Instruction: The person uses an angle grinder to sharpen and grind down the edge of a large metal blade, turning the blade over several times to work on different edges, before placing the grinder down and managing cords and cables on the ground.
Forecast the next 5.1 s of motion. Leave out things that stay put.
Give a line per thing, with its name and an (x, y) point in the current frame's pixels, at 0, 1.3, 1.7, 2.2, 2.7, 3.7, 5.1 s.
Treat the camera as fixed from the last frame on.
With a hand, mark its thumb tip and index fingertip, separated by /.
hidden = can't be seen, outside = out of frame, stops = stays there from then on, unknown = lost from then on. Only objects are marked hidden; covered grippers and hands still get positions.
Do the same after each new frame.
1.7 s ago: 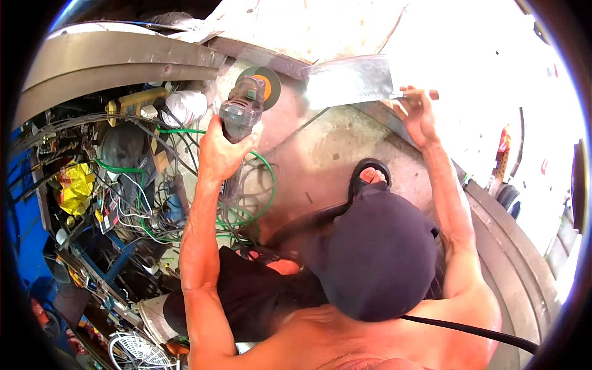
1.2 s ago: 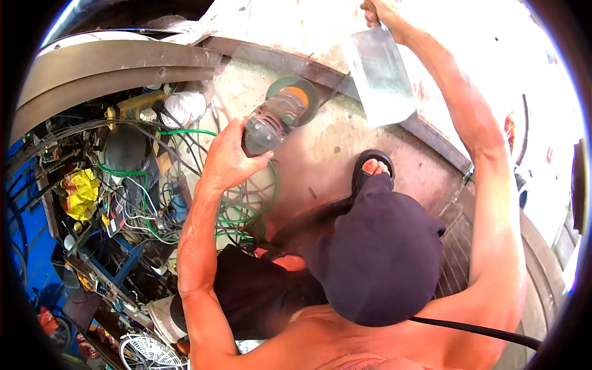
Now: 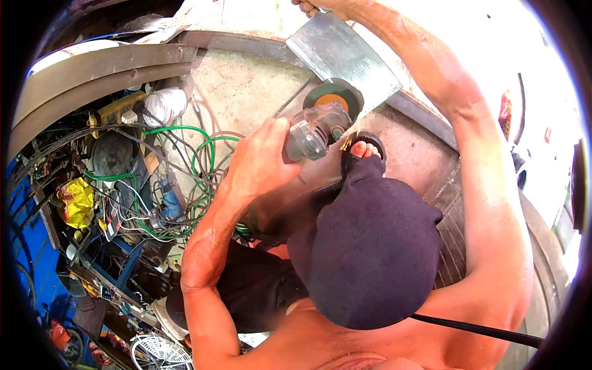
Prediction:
grey angle grinder: (313, 132) (312, 136) (322, 141) (292, 106) (243, 90) (277, 99) (289, 108)
large cleaver with wooden handle: (343, 59) (350, 66) (349, 63) (354, 72) (356, 73) (338, 60) (343, 50)
left hand: (296, 157)/(288, 126) (295, 162)/(286, 129) (303, 162)/(298, 132) (283, 137)/(267, 108) (251, 118)/(232, 93) (277, 130)/(259, 103) (281, 138)/(263, 110)
right hand: outside/(295, 5) outside/(298, 13) outside/(294, 12) outside/(294, 15) outside/(304, 14) outside outside

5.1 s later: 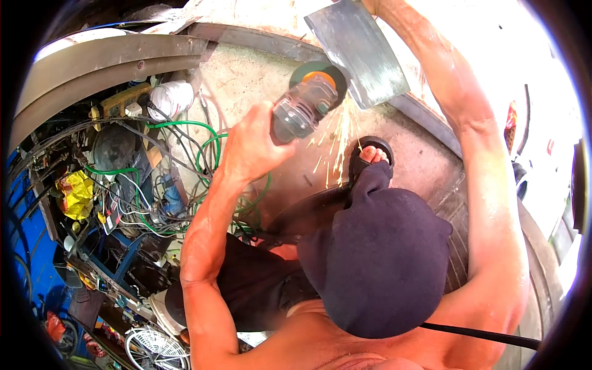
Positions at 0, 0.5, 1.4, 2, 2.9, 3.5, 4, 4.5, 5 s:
grey angle grinder: (302, 109) (262, 92) (305, 102) (231, 86) (226, 107) (231, 108) (236, 109) (257, 118) (260, 121)
large cleaver with wooden handle: (357, 52) (370, 60) (367, 71) (370, 77) (350, 73) (355, 75) stops
left hand: (292, 140)/(275, 110) (268, 121)/(248, 99) (294, 136)/(277, 101) (244, 108)/(224, 89) (239, 125)/(228, 108) (245, 124)/(235, 108) (249, 123)/(240, 106) (259, 112)/(266, 109) (255, 105)/(269, 107)
right hand: outside outside outside/(322, 4) outside/(343, 11) (434, 46)/(415, 49) (429, 75)/(416, 74) (412, 104)/(408, 104) (298, 189)/(289, 177) (306, 197)/(295, 172)

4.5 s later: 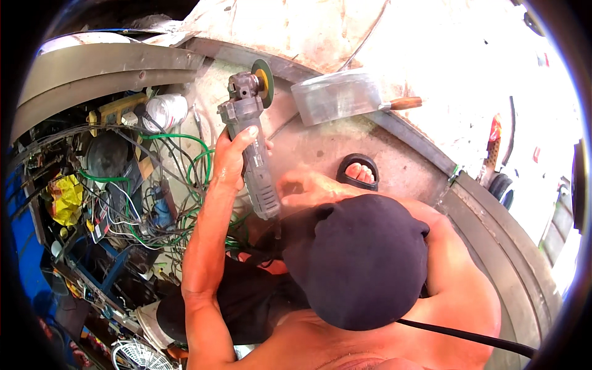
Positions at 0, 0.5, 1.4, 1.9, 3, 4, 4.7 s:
grey angle grinder: (250, 134) (252, 138) (263, 142) (260, 138) (256, 132) (244, 142) (245, 141)
left hand: (252, 128)/(258, 126) (249, 122)/(261, 125) (247, 110)/(260, 114) (241, 108)/(257, 114) (233, 110)/(256, 110) (230, 125)/(249, 122) (226, 123)/(250, 123)
right hand: (287, 204)/(278, 192) (294, 212)/(284, 188) (297, 198)/(295, 172) (290, 195)/(299, 162) (297, 196)/(300, 157) (353, 87)/(348, 64) (378, 87)/(381, 66)

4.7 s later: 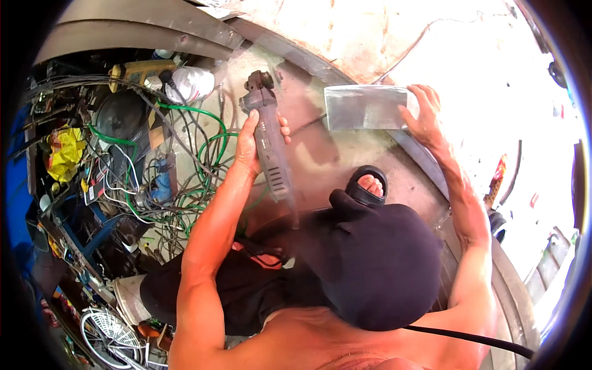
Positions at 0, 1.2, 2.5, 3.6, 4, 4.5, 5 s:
grey angle grinder: (267, 131) (255, 129) (270, 136) (281, 139) stops
large cleaver with wooden handle: (369, 107) (361, 130) (331, 75) (301, 87) (293, 95) stops
left hand: (253, 110)/(275, 114) (233, 119)/(267, 112) (274, 142)/(278, 144) (262, 110)/(267, 104) (272, 112)/(275, 100) (260, 108)/(271, 107) (252, 103)/(275, 91)
right hand: (404, 107)/(411, 88) (394, 175)/(394, 180) (359, 111)/(365, 103) (342, 124)/(347, 116) (342, 134)/(345, 121) (345, 132)/(347, 118) (351, 129)/(354, 116)

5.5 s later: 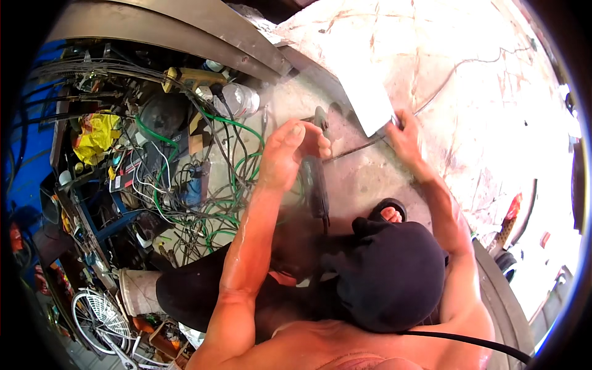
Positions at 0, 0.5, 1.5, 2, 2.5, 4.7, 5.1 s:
grey angle grinder: (314, 168) (314, 168) (314, 168) (314, 168) (314, 168) (325, 162) (337, 158)
large cleaver with wooden handle: (363, 92) (331, 40) hidden hidden hidden (363, 72) (363, 72)
yellow power strip: (195, 78) (195, 78) (195, 78) (178, 103) (200, 109) (181, 90) (181, 90)
black grinder power cord: (326, 233) (326, 233) (326, 233) (326, 233) (326, 233) (252, 205) (283, 217)
left hand: (296, 126)/(318, 132) (266, 142)/(279, 145) (190, 89)/(191, 91) (179, 113)/(175, 115) (188, 125)/(190, 125) (222, 199)/(219, 207) (241, 204)/(240, 196)
right hand: (386, 121)/(388, 118) (356, 56)/(363, 54) (309, 88)/(308, 77) (210, 98)/(212, 87) (182, 112)/(192, 101) (316, 167)/(347, 175) (320, 162)/(344, 160)

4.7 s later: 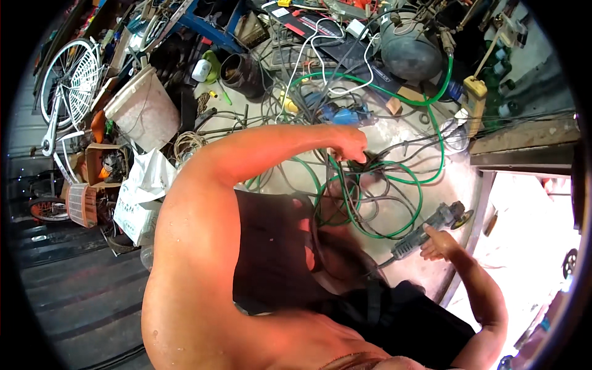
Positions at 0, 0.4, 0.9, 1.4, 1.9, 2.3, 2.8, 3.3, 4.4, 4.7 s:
grey angle grinder: (427, 230) (427, 233) (431, 246) (438, 299) (439, 303) (485, 330) (501, 361) (477, 317) (487, 326) (505, 349)
black grinder power cord: (353, 185) (362, 220) (341, 229) (338, 324) (343, 311) (376, 309) (406, 278) (389, 278) (479, 238) (471, 294)
left hand: (362, 161)/(348, 159) (408, 206)/(405, 196) (441, 246)/(440, 237) (445, 297)/(452, 295) (432, 307)/(473, 286) (367, 325)/(383, 326) (418, 217)/(420, 215) (437, 214)/(442, 212) (481, 228)/(482, 234) (431, 279)/(433, 282)
right hand: (424, 227)/(424, 250) (421, 224)/(423, 237) (428, 245)/(423, 248) (442, 308)/(436, 282) (470, 292)/(454, 277) (514, 333)/(514, 315) (516, 357)/(511, 347) (472, 317)/(471, 316) (492, 358)/(476, 314) unknown

